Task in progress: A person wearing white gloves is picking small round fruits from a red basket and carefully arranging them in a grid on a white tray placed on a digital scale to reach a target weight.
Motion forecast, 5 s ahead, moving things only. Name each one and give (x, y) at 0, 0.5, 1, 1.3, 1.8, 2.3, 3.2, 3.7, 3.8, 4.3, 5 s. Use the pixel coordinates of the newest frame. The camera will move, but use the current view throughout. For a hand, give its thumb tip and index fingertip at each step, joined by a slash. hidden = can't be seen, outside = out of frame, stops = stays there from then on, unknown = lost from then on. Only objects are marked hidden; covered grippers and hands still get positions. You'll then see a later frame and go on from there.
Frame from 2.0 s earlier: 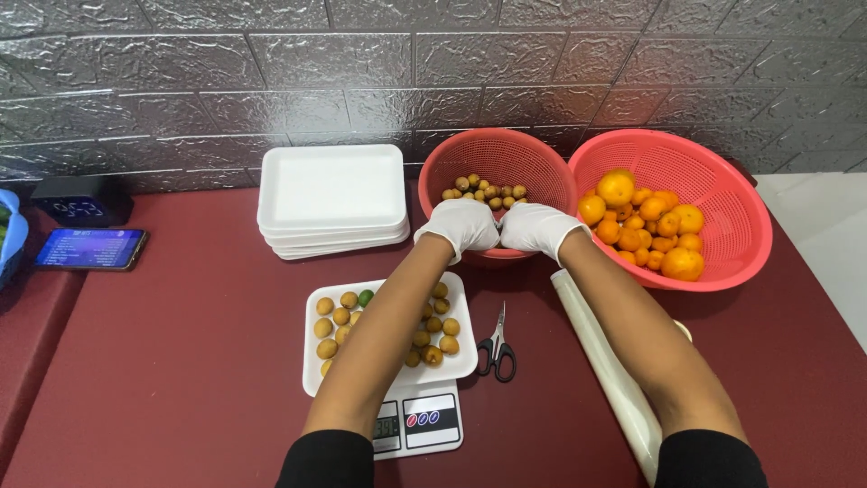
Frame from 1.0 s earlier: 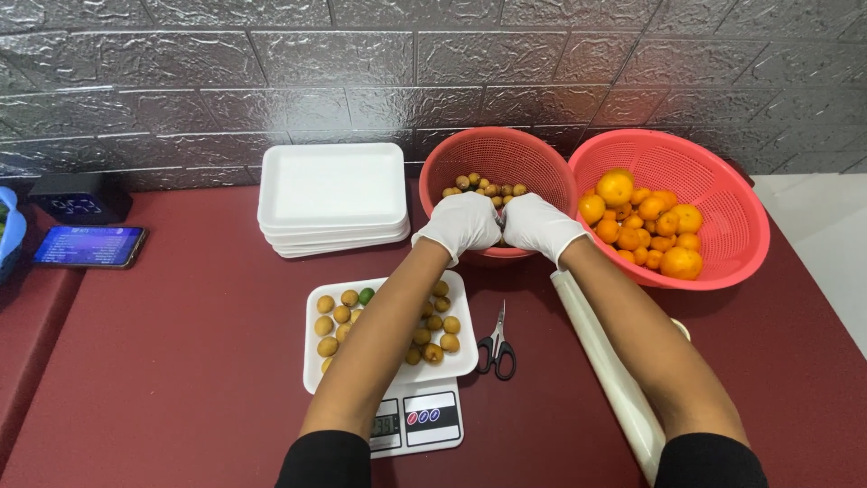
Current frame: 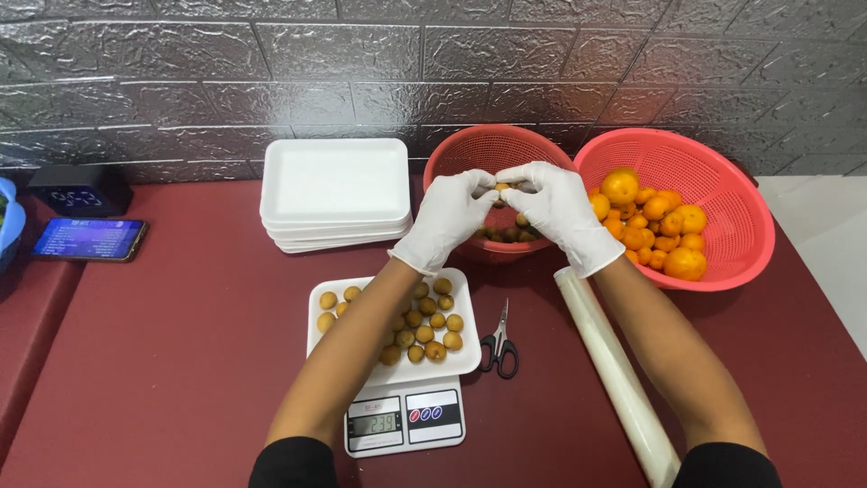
small round tan fruit: (501, 188) (457, 206) (396, 261) (381, 302) (377, 354) (398, 364) (399, 370) (403, 367) stops
left hand: (494, 196)/(497, 187) (452, 218)/(454, 202) (393, 276)/(391, 258) (372, 319)/(373, 307) (367, 364)/(344, 376) (393, 370)/(372, 371) (396, 375)/(379, 368) (399, 373)/(382, 368) (400, 371)/(379, 371) (403, 374)/(376, 375) (382, 367)/(370, 368)
right hand: (504, 196)/(499, 174) (463, 217)/(459, 183) (403, 270)/(393, 245) (391, 309)/(377, 286) (394, 339)/(379, 344) (407, 343)/(399, 348) (414, 339)/(399, 346) (421, 334)/(404, 338) (420, 339)/(402, 339) (419, 333)/(402, 333) (425, 326)/(405, 321)

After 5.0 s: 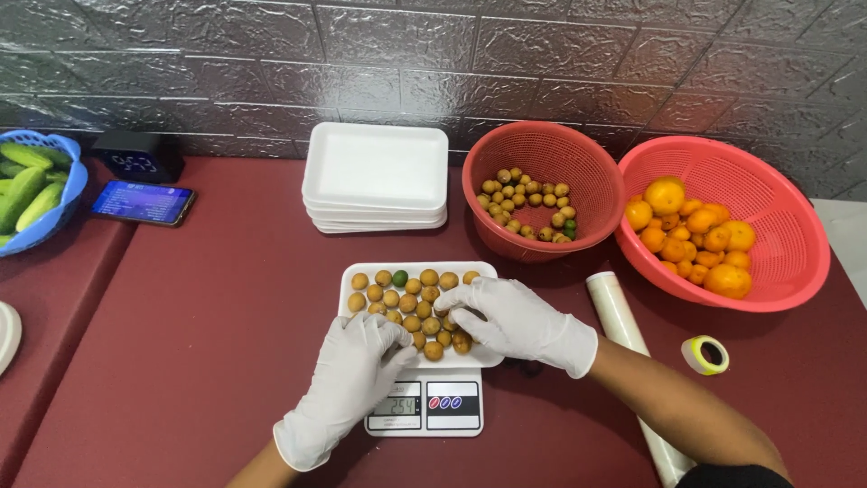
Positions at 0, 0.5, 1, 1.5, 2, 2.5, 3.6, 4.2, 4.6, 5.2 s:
left hand: (411, 350)/(400, 350) (386, 346)/(384, 349) (381, 349)/(378, 353) (420, 316)/(428, 299) (500, 211)/(508, 196) (544, 199)/(549, 188) (538, 223)/(529, 225) (538, 223)/(531, 222) (547, 204)/(538, 208) (535, 184)/(537, 175)
right hand: (459, 314)/(439, 307) (446, 319)/(430, 314) (445, 322)/(428, 317) (478, 279)/(458, 265) (564, 179)/(554, 154) (545, 181)/(532, 164) (544, 225)/(546, 228) (551, 217)/(547, 219) (548, 205)/(542, 199) (549, 190)/(549, 165)

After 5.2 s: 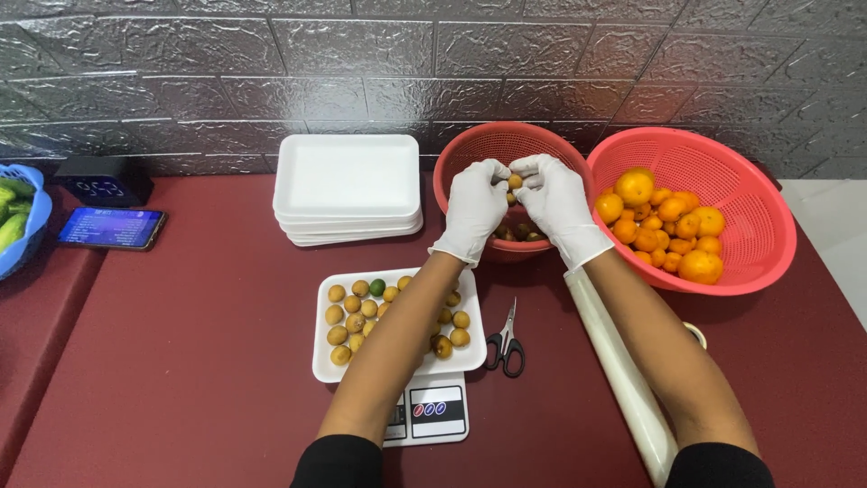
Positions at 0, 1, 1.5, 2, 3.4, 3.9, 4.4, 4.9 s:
small round tan fruit: (515, 180) (492, 203) (466, 264) (466, 274) (460, 280) stops
left hand: (503, 186)/(505, 178) (486, 213)/(484, 197) (453, 276)/(458, 263) (432, 292)/(451, 273) (428, 289)/(434, 282) (426, 286)/(436, 276) (422, 283)/(430, 273) (417, 289)/(425, 277)
right hand: (518, 192)/(517, 167) (492, 214)/(494, 187) (467, 276)/(458, 256) (467, 286)/(462, 266) (459, 286)/(452, 270) (465, 280)/(453, 264) (457, 281)/(446, 265) (452, 281)/(441, 268)

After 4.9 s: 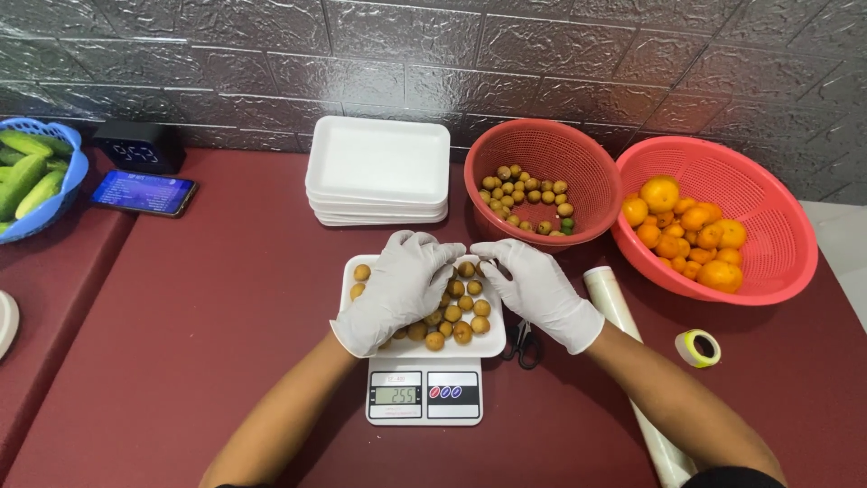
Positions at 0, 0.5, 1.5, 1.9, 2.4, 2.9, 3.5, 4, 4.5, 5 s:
small round tan fruit: hidden hidden hidden hidden hidden hidden (547, 173) (544, 171) (517, 225) (496, 267)
left hand: (447, 272)/(456, 261) (485, 242)/(499, 222) (536, 187)/(549, 170) (537, 193)/(539, 189) (535, 195)/(536, 195) (540, 197)/(538, 198) (535, 175)/(541, 167) (536, 174)/(540, 163) (510, 235)/(511, 219) (488, 278)/(489, 263)
right hand: (483, 266)/(473, 252) (538, 224)/(525, 206) (554, 192)/(546, 187) (549, 200)/(545, 203) (559, 216)/(557, 208) (543, 209)/(550, 199) (547, 183)/(548, 168) (543, 184)/(547, 161) (519, 239)/(517, 212) (500, 277)/(496, 257)

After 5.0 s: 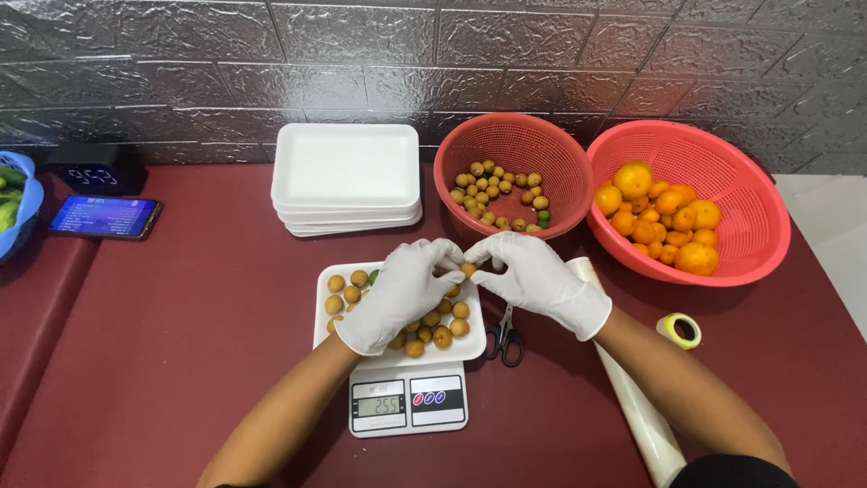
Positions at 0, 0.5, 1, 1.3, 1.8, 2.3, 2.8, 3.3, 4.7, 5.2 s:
small round tan fruit: (469, 270) (467, 284) (463, 290) stops
left hand: (462, 281)/(462, 266) (443, 294)/(460, 268) (438, 290)/(457, 268) (440, 290)/(459, 267) (441, 293)/(460, 265) (437, 291)/(454, 264) (437, 286)/(451, 261) (452, 278)/(465, 252) (518, 207)/(510, 189) (521, 214)/(508, 209)
right hand: (474, 280)/(469, 260) (474, 292)/(468, 274) (468, 299)/(466, 281) (473, 296)/(463, 284) (471, 299)/(464, 287) (473, 285)/(464, 276) (475, 286)/(464, 275) (481, 272)/(472, 261) (522, 205)/(515, 195) (532, 209)/(531, 210)

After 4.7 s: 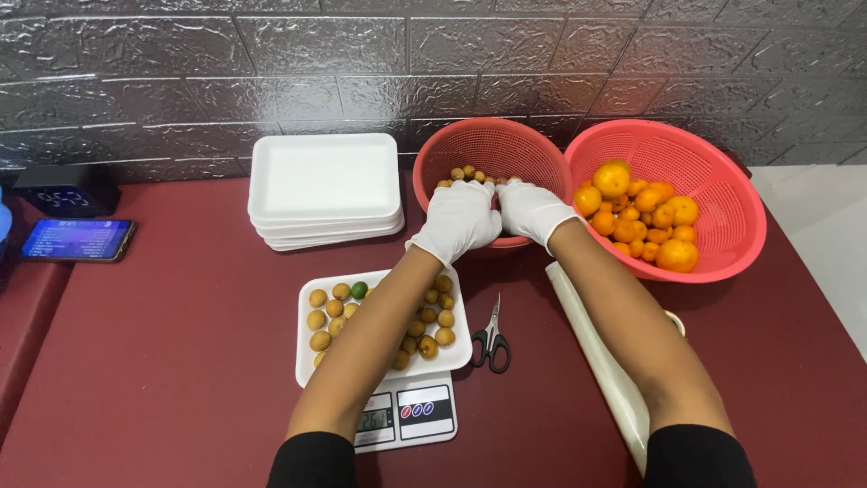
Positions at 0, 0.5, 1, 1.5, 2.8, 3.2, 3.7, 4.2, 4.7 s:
small round brownish fruit: hidden hidden hidden hidden (489, 178) (455, 197) (391, 262) (360, 314) (354, 366)
left hand: (498, 213)/(489, 194) (500, 219)/(488, 214) (499, 221)/(487, 218) (499, 221)/(483, 220) (483, 191)/(491, 171) (444, 202)/(452, 192) (386, 270)/(388, 258) (360, 324)/(353, 306) (345, 376)/(334, 384)
right hand: (501, 210)/(495, 199) (512, 214)/(511, 214) (506, 219)/(506, 216) (498, 225)/(497, 223) (487, 188)/(487, 173) (454, 208)/(453, 182) (389, 276)/(375, 250) (360, 329)/(350, 302) (359, 379)/(346, 361)

